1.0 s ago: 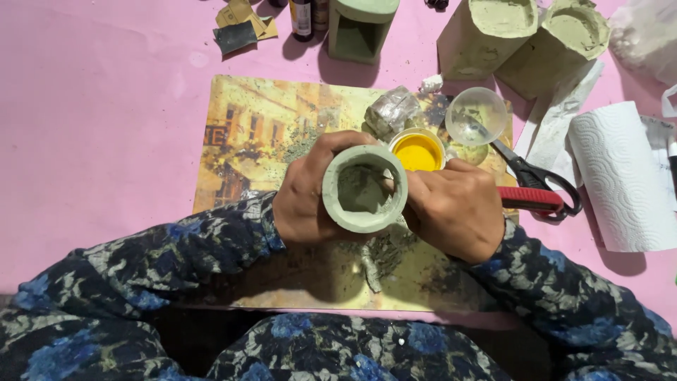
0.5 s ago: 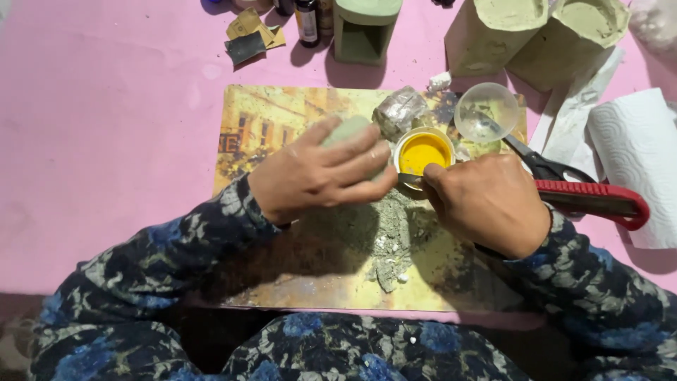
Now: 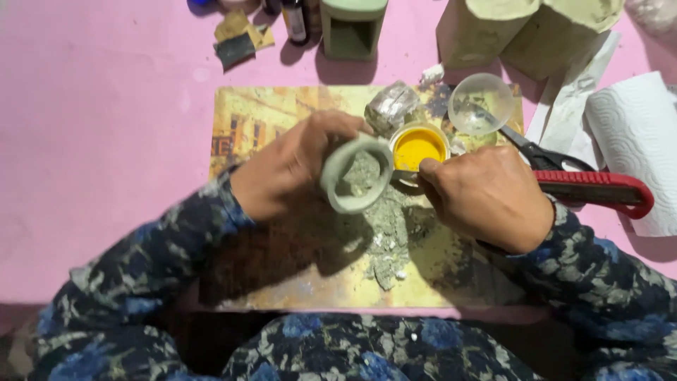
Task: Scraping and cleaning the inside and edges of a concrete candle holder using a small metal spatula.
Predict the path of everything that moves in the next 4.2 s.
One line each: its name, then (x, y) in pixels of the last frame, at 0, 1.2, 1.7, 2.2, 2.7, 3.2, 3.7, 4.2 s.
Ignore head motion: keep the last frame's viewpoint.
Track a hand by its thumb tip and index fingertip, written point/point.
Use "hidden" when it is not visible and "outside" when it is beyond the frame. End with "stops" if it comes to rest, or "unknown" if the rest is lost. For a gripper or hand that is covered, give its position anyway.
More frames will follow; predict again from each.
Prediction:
round green concrete candle holder: (357, 174) (344, 163) (366, 174) (372, 182) (370, 181) (366, 171) stops
red and black utility knife: (544, 184) (514, 183) (507, 200) (513, 205) (524, 202) (536, 199) (519, 192) (503, 186)
left hand: (353, 184)/(354, 140) (330, 136)/(342, 128) (374, 233)/(358, 136) (371, 230)/(364, 147) (366, 223)/(360, 137) (360, 211)/(353, 129) stops
right hand: (426, 184)/(443, 183) (436, 188)/(455, 178) (412, 194)/(410, 185) (410, 202)/(412, 194) (419, 200)/(411, 192) (420, 190)/(428, 196) (411, 193)/(413, 194) (410, 176)/(393, 159)

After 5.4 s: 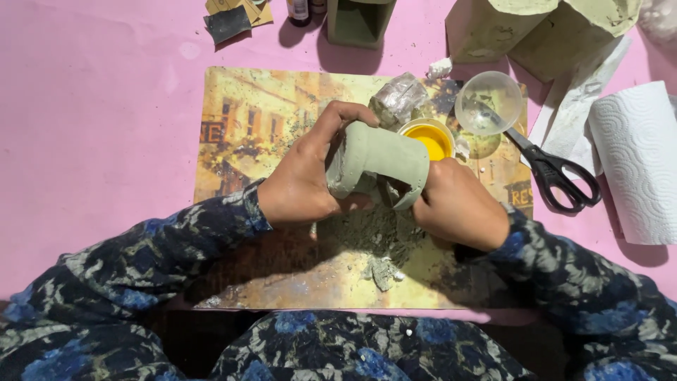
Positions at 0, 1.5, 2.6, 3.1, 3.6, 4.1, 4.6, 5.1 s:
round green concrete candle holder: (378, 165) (375, 161) (374, 159) (375, 151) (373, 155) (381, 171) (381, 177) (381, 186)
red and black utility knife: hidden hidden (512, 205) (502, 188) (498, 186) (512, 176) (497, 172) (476, 173)
left hand: (371, 206)/(373, 123) (370, 205)/(369, 118) (373, 204)/(362, 115) (377, 193)/(364, 110) (373, 197)/(361, 117) (377, 213)/(365, 129) (379, 222)/(372, 144) (379, 225)/(366, 153)
right hand: (414, 192)/(401, 180) (405, 184)/(406, 192) (408, 174)/(402, 164) (404, 160)/(401, 149) (406, 175)/(413, 173) (435, 205)/(426, 187) (438, 198)/(441, 193) (422, 216)/(404, 192)

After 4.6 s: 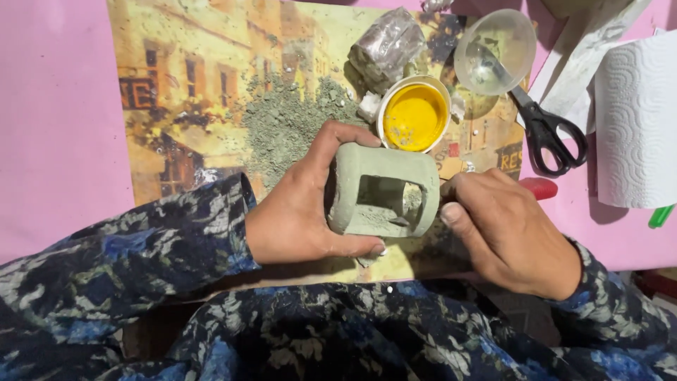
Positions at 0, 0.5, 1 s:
red and black utility knife: (526, 188) (502, 190) (502, 175)
left hand: (378, 249)/(373, 144) (376, 247)/(364, 156) (376, 248)/(368, 159)
right hand: (448, 211)/(451, 202) (427, 233)/(408, 203) (432, 227)/(411, 195)

